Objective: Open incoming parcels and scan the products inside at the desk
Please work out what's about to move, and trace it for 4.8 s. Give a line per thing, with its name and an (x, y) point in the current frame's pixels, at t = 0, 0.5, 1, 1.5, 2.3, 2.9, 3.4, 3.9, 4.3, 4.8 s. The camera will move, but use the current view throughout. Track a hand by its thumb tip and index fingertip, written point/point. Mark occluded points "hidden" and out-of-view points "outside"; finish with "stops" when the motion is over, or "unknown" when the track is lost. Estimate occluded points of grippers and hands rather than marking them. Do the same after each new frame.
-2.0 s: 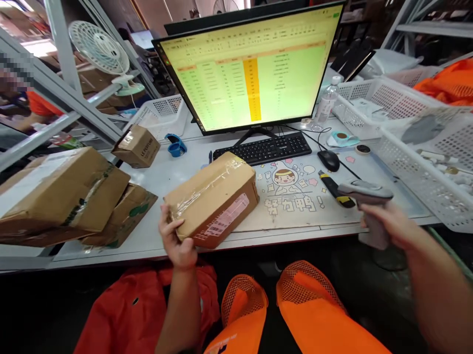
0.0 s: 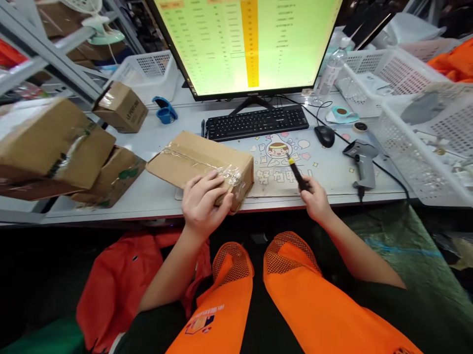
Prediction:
taped cardboard parcel: (202, 169) (203, 168) (204, 166) (202, 168) (204, 165) (209, 178) (175, 177) (197, 178) (186, 177) (189, 175)
black and yellow utility knife: (298, 175) (262, 197) (259, 196) (308, 154) (260, 191) (305, 185) (281, 179) (263, 202) (248, 202) (250, 199)
left hand: (227, 195)/(225, 194) (224, 195)/(226, 199) (223, 196)/(223, 200) (221, 195)/(220, 200) (222, 191)/(224, 194) (193, 208)/(190, 210) (159, 202)/(126, 190) (113, 166)/(128, 157) (214, 204)/(199, 191) (202, 200)/(201, 202)
right hand: (301, 191)/(296, 180) (269, 209)/(264, 189) (264, 208)/(262, 188) (299, 171)/(303, 155) (264, 199)/(261, 184) (302, 194)/(302, 176) (283, 187)/(283, 173) (270, 211)/(264, 195) (257, 210)/(251, 194) (258, 207)/(252, 191)

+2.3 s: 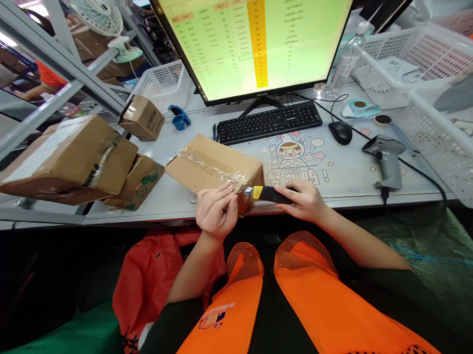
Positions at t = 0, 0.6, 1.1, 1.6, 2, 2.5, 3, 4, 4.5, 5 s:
taped cardboard parcel: (216, 171) (221, 183) (190, 182) (210, 182) (199, 183) (202, 181) (200, 181) (201, 180) (208, 170) (203, 169)
black and yellow utility knife: (272, 195) (319, 187) (294, 181) (277, 203) (262, 204) (264, 202) (273, 183) (268, 192) (301, 176) (238, 158)
left hand: (234, 196)/(235, 199) (206, 213)/(204, 215) (176, 207)/(147, 195) (136, 174)/(148, 165) (227, 209)/(212, 197) (215, 205)/(214, 207) (217, 208)/(217, 218) (224, 205)/(225, 209) (242, 187)/(243, 192) (250, 183)/(247, 180)
right hand: (276, 203)/(272, 187) (317, 197)/(316, 178) (296, 190)/(296, 175) (283, 215)/(276, 198) (269, 214)/(262, 198) (270, 210)/(263, 194) (283, 184)/(280, 168) (275, 200)/(268, 185) (305, 189)/(297, 173) (235, 165)/(239, 159)

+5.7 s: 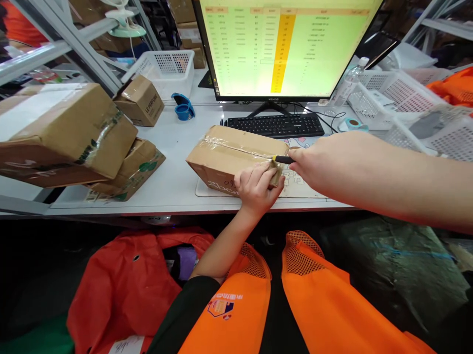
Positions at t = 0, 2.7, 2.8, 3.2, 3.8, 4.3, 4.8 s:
taped cardboard parcel: (234, 160) (234, 161) (233, 161) (228, 164) (220, 167) (226, 165) (234, 162)
black and yellow utility knife: (284, 159) hidden hidden (303, 164) (316, 172) stops
left hand: (282, 175)/(277, 171) (276, 179)/(271, 175) (264, 183)/(262, 178) (238, 192)/(240, 184) (225, 184)/(228, 184) (240, 181)/(244, 178) (243, 181)/(247, 179)

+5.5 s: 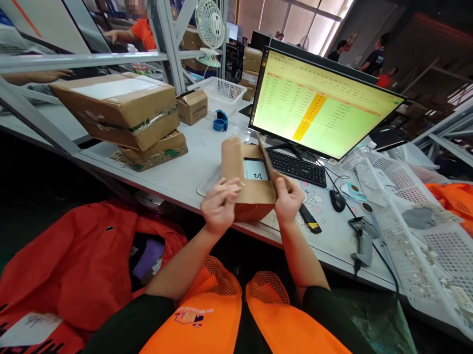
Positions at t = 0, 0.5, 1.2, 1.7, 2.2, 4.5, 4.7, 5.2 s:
taped cardboard parcel: (250, 182) (242, 183) (239, 186) (227, 170) (241, 170) (229, 167) (230, 165) (237, 162)
clear plastic bag with small items: hidden hidden (239, 152) (222, 139) (238, 168) (348, 207) stops
flat white printed packet: hidden hidden hidden hidden hidden hidden (231, 153) (320, 205)
pale blue product box: hidden (235, 169) (232, 182) (224, 180) hidden (232, 184) (230, 182) (233, 170)
left hand: (237, 192)/(241, 191) (201, 200)/(203, 202) (226, 138)/(212, 142) (184, 94)/(193, 116) (235, 137)/(229, 144) (216, 122)/(212, 128) (212, 119)/(208, 129) (226, 131)/(222, 139)
right hand: (275, 179)/(271, 181) (284, 191)/(278, 190) (265, 223)/(255, 223) (267, 226)/(259, 214) (234, 159)/(238, 150) (209, 153)/(210, 148) (222, 169)/(227, 164) (324, 202)/(322, 202)

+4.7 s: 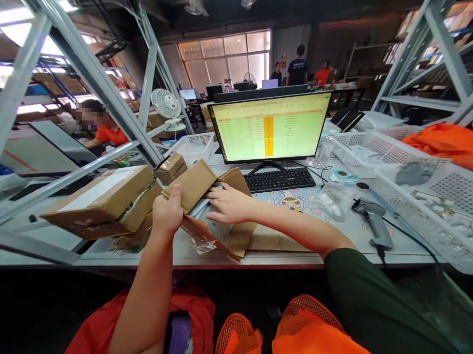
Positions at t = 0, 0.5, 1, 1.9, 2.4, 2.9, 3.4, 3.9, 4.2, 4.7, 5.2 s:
flat white printed packet: (202, 206) (313, 207) (316, 211) stops
pale blue product box: (219, 226) (216, 216) (215, 214) (220, 215) (221, 209) (222, 208) (230, 206) (226, 204) (226, 200) (222, 215) (217, 215)
left hand: (179, 183)/(182, 190) (193, 188)/(197, 192) (193, 191)/(197, 195) (191, 181)/(193, 185) (192, 184)/(196, 190) (195, 184)/(200, 189) (199, 183)/(205, 193) (199, 188)/(204, 195) (202, 184)/(206, 193) (197, 199)/(201, 202) (181, 189)/(189, 194)
right hand: (205, 220)/(210, 211) (318, 202)/(316, 202) (225, 227)/(207, 217) (248, 231)/(237, 217) (238, 215)/(230, 201) (229, 203)/(222, 192) (238, 210)/(233, 194) (229, 203)/(225, 191) (230, 204)/(225, 192) (226, 209)/(225, 196) (228, 201)/(232, 197)

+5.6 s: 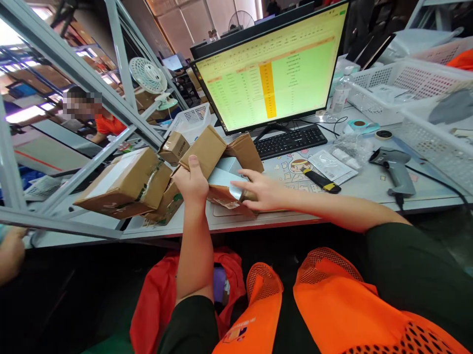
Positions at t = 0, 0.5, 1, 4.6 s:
taped cardboard parcel: (222, 172) (221, 173) (216, 181) hidden
pale blue product box: (228, 181) (224, 178) (291, 173) (262, 187)
pale blue product box with handwritten mark: (231, 164) (228, 162) (228, 179) (278, 164)
left hand: (191, 154)/(197, 156) (196, 153)/(201, 158) (176, 174)/(184, 177) unknown
right hand: (243, 199)/(231, 181) (227, 191)/(225, 174) (308, 150)/(308, 150) unknown

